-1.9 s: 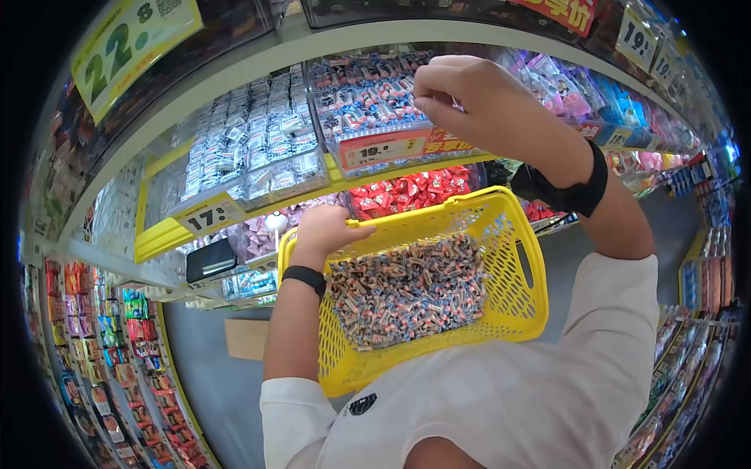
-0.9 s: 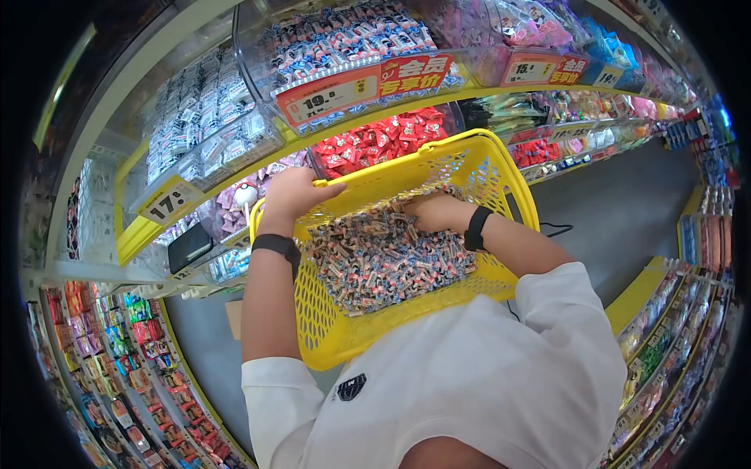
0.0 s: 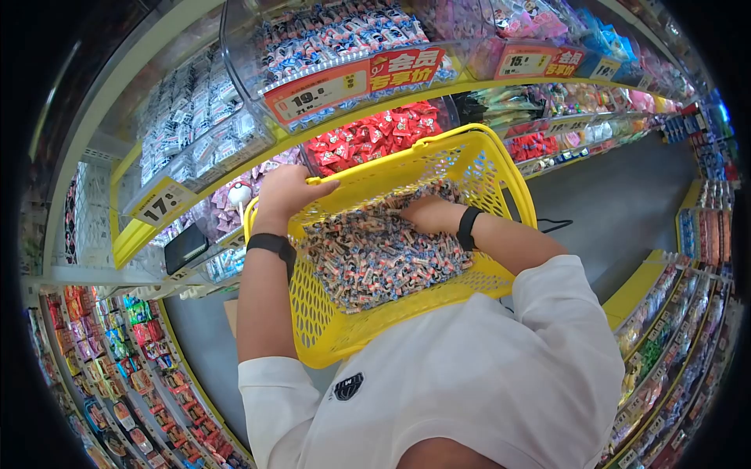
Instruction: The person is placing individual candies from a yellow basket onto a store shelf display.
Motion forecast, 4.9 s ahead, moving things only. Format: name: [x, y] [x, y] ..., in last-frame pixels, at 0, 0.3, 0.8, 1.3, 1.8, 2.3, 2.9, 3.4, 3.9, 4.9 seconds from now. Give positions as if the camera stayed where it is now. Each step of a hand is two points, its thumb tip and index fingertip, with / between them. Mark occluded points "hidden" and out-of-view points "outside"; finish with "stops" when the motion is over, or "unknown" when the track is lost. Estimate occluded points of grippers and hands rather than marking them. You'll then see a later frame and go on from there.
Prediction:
handful of blue and pink wrapped candies: hidden [393, 210] [376, 132] [379, 15] outside hidden hidden hidden hidden hidden
right hand: [420, 224]/[407, 217] [400, 220]/[391, 214] [382, 142]/[361, 122] [384, 19]/[362, 7] outside outside outside outside outside outside

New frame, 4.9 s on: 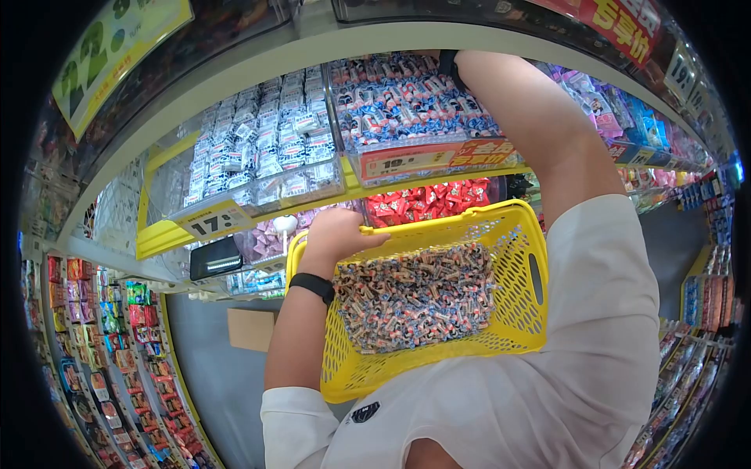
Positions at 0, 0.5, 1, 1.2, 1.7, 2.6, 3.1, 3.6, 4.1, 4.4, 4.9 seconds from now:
right hand: [368, 27]/[377, 21] [379, 32]/[388, 28] [409, 51]/[418, 45] [434, 71]/[443, 68] [523, 206]/[530, 203] [529, 223]/[533, 212] [527, 227]/[533, 219] [500, 239]/[505, 232] [465, 274]/[460, 262] [467, 276]/[457, 261] [466, 271]/[450, 262]

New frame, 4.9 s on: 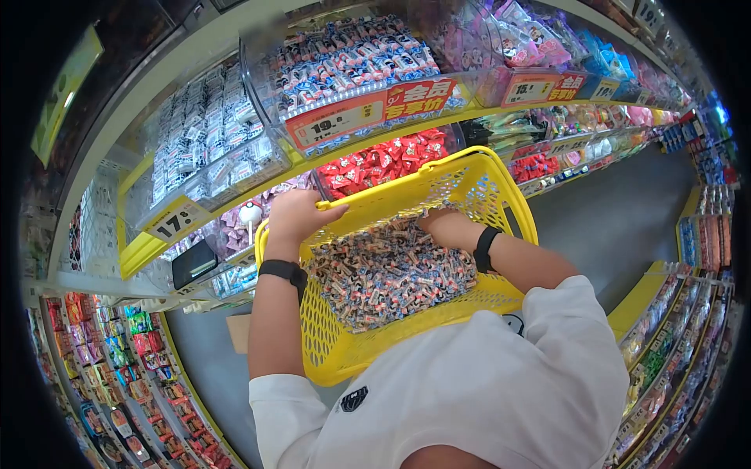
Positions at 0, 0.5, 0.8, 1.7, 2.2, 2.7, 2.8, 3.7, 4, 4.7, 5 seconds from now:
handful of blue and pink wrapped candies: [425, 224] [416, 214] [420, 157] [383, 3] hidden hidden hidden hidden hidden hidden hidden
right hand: [441, 231]/[423, 226] [415, 217]/[406, 208] [426, 164]/[405, 147] outside outside outside outside [352, 15]/[356, 6] [351, 16]/[355, 8] [351, 9]/[355, 3] [355, 11]/[359, 6]

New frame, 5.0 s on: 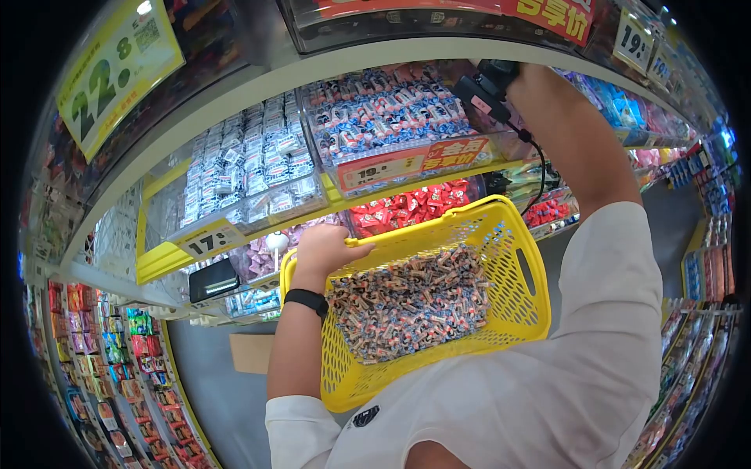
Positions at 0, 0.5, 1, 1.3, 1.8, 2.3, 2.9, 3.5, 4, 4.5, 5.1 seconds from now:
handful of blue and pink wrapped candies: hidden hidden hidden hidden hidden hidden [427, 261] [473, 114] [450, 57] hidden hidden
right hand: [399, 59]/[401, 53] [434, 88]/[441, 89] [462, 244]/[462, 239] [440, 271]/[438, 267] [450, 293]/[434, 283] [446, 287]/[435, 281] [427, 265]/[422, 257] [473, 126]/[464, 104] [452, 64]/[443, 45] [446, 53]/[438, 38] [441, 69]/[432, 59]

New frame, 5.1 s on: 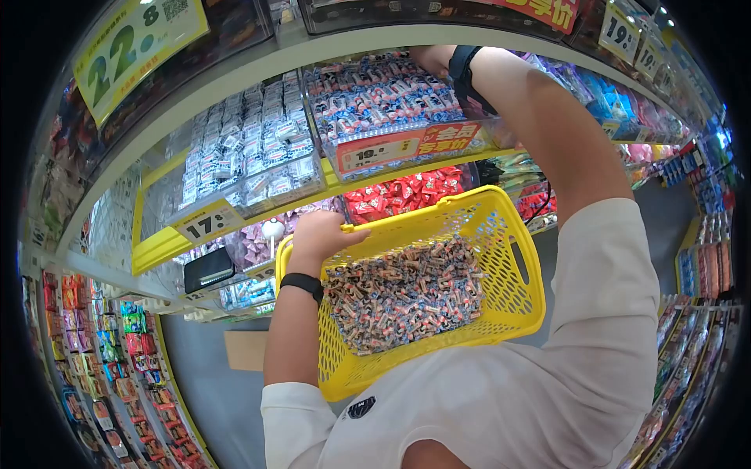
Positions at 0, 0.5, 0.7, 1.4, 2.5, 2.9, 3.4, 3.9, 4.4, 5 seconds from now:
handful of blue and pink wrapped candies: hidden hidden hidden hidden hidden hidden [410, 269] [425, 233] [477, 118] hidden
right hand: [435, 62]/[426, 53] [439, 66]/[432, 60] [425, 64]/[425, 61] [450, 78]/[456, 78] [431, 265]/[424, 261] [423, 285]/[409, 271] [413, 273]/[405, 273] [420, 239]/[413, 235] [469, 124]/[461, 114] [441, 80]/[449, 76]

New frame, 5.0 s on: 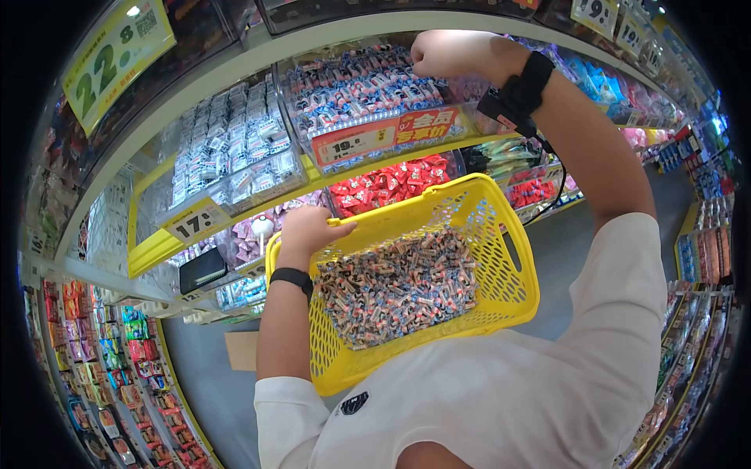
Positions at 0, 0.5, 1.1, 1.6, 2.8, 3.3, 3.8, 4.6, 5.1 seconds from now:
right hand: [418, 69]/[426, 65] [420, 82]/[442, 78] [421, 84]/[441, 84] [413, 71]/[423, 72] [422, 274]/[419, 270] [428, 290]/[420, 284] [432, 290]/[425, 286] [416, 273]/[414, 264] [409, 262]/[409, 254]

